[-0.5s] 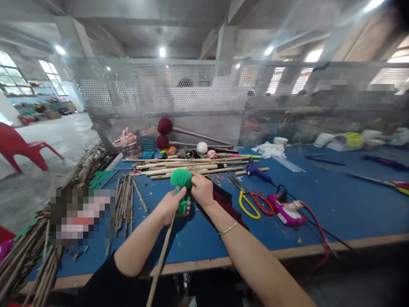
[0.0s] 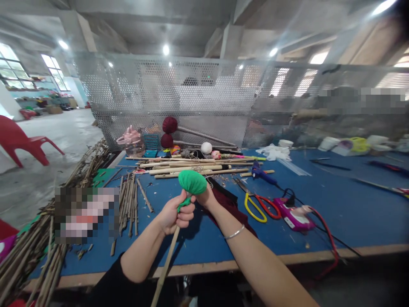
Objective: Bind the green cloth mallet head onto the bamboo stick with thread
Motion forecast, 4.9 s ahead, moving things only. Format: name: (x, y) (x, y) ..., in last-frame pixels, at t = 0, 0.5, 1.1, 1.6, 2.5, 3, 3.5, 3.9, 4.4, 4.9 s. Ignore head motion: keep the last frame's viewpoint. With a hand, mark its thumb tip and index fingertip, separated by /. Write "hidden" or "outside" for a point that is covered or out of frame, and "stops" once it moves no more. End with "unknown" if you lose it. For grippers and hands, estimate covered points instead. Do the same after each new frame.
bamboo mallet with green cloth head: (188, 195) (199, 227) (168, 221) (183, 241) (172, 226) (169, 229) (180, 184) (182, 185) stops
left hand: (186, 190)/(192, 200) (201, 220)/(200, 229) (170, 215)/(173, 219) (179, 234)/(188, 245) (173, 223)/(178, 226) (165, 221)/(173, 231) unknown

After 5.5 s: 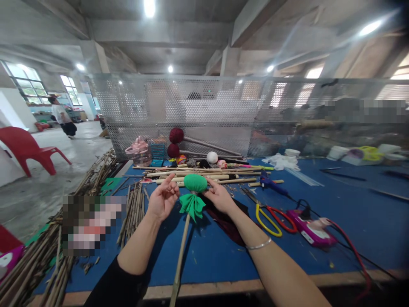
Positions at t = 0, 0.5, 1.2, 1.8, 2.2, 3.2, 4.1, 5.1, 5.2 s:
left hand: (171, 185)/(173, 175) (178, 187)/(173, 173) (180, 192)/(181, 186) (183, 200)/(185, 193) (186, 195)/(186, 196) (193, 200)/(186, 202) (199, 201)/(193, 204) (185, 194)/(187, 196) (185, 194)/(186, 195)

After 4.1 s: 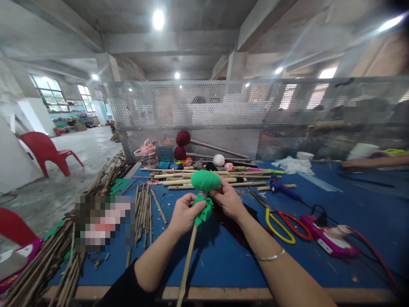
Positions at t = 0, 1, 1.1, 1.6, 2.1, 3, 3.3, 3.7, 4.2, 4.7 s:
bamboo mallet with green cloth head: (204, 194) (202, 195) (202, 195) (195, 193) (212, 205) (198, 196) (208, 202) (193, 192) (193, 187) (200, 196)
left hand: (206, 201)/(200, 204) (192, 194)/(193, 196) (192, 194)/(193, 196) (200, 196)/(196, 204) (214, 208)/(211, 217) (203, 199)/(198, 209) (209, 206)/(206, 215) (197, 195)/(193, 205) (193, 191)/(191, 199) (184, 185)/(185, 184)
right hand: (210, 191)/(209, 174) (208, 192)/(211, 182) (208, 192)/(211, 182) (207, 191)/(209, 185) (205, 184)/(207, 184) (212, 200)/(214, 203) unknown

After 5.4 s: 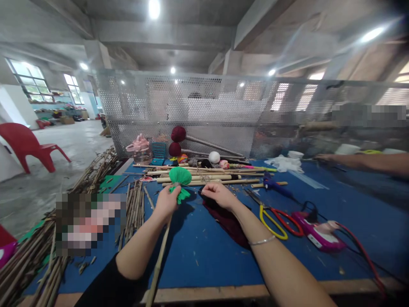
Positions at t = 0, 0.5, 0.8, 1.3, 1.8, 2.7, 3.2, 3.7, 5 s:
bamboo mallet with green cloth head: (177, 186) (208, 204) (191, 190) (158, 175) (160, 173) (163, 177) (167, 178) (169, 177) (165, 177)
ball of grey thread: (195, 162) (195, 162) (195, 162) (195, 162) (195, 162) hidden hidden (210, 169) (258, 208)
left hand: (183, 185)/(182, 188) (214, 206)/(212, 213) (197, 192)/(194, 200) (159, 173)/(163, 175) (159, 174)/(166, 172) (163, 177)/(168, 177) (166, 179)/(173, 178) (167, 179)/(174, 176) (165, 179)/(169, 174)
right hand: (201, 191)/(204, 195) (202, 189)/(203, 188) (195, 183)/(196, 184) (220, 174)/(218, 173) (212, 124)/(209, 130) unknown

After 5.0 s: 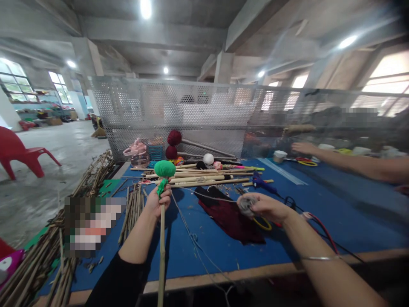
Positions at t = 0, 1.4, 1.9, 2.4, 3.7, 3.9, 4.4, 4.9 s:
bamboo mallet with green cloth head: (164, 181) (166, 182) (168, 180) (169, 181) (161, 179) (164, 179) (173, 183) (187, 176)
ball of grey thread: (247, 205) (201, 163) (202, 166) (194, 178) (228, 166) (200, 157) (195, 167) (195, 167)
left hand: (164, 182)/(168, 178) (166, 180)/(170, 182) (168, 179)/(172, 181) (169, 181)/(174, 180) (162, 180)/(165, 180) (165, 180)/(168, 181) (173, 183)/(179, 183) (189, 173)/(193, 176)
right hand: (251, 207)/(241, 202) (202, 164)/(203, 161) (203, 164)/(200, 164) (192, 178)/(191, 175) (230, 163)/(231, 166) (201, 156)/(203, 157) (197, 188)/(200, 195) (210, 180)/(205, 174)

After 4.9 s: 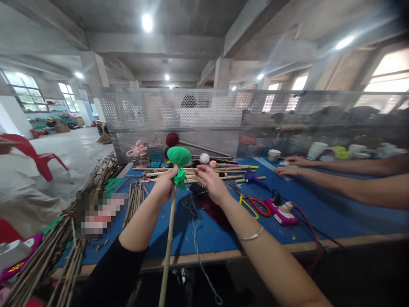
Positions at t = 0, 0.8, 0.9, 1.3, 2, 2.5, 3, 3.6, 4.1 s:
bamboo mallet with green cloth head: (178, 169) (187, 169) (188, 168) (173, 169) (165, 202) (164, 205) (167, 201) (173, 209) (190, 218)
left hand: (180, 167)/(183, 169) (191, 171)/(196, 170) (190, 168)/(195, 167) (173, 166)/(177, 164) (168, 198)/(166, 197) (167, 203)/(166, 201) (171, 205)/(173, 216) (157, 223)/(151, 214) (176, 215)/(172, 211)
right hand: (198, 172)/(195, 168) (192, 174)/(189, 176) (192, 175)/(190, 176) (201, 222)/(197, 217) (191, 237)/(200, 207) (172, 203)/(166, 209) (173, 200)/(174, 213) (178, 204)/(181, 215) (187, 209)/(193, 210)

